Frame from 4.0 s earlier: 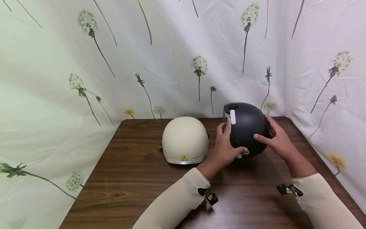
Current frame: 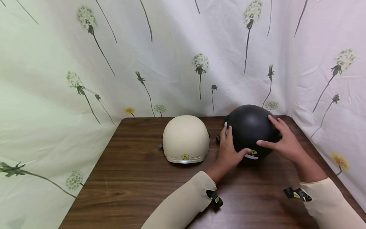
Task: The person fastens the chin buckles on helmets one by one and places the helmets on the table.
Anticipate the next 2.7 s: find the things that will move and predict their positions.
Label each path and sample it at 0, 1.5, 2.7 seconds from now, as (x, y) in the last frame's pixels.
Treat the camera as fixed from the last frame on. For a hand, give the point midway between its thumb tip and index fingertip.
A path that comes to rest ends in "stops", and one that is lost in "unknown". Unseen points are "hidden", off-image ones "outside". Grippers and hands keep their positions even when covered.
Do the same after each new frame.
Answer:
black helmet: (252, 131) (240, 138) (241, 138)
left hand: (233, 136) (221, 141) (222, 141)
right hand: (256, 128) (240, 132) (246, 133)

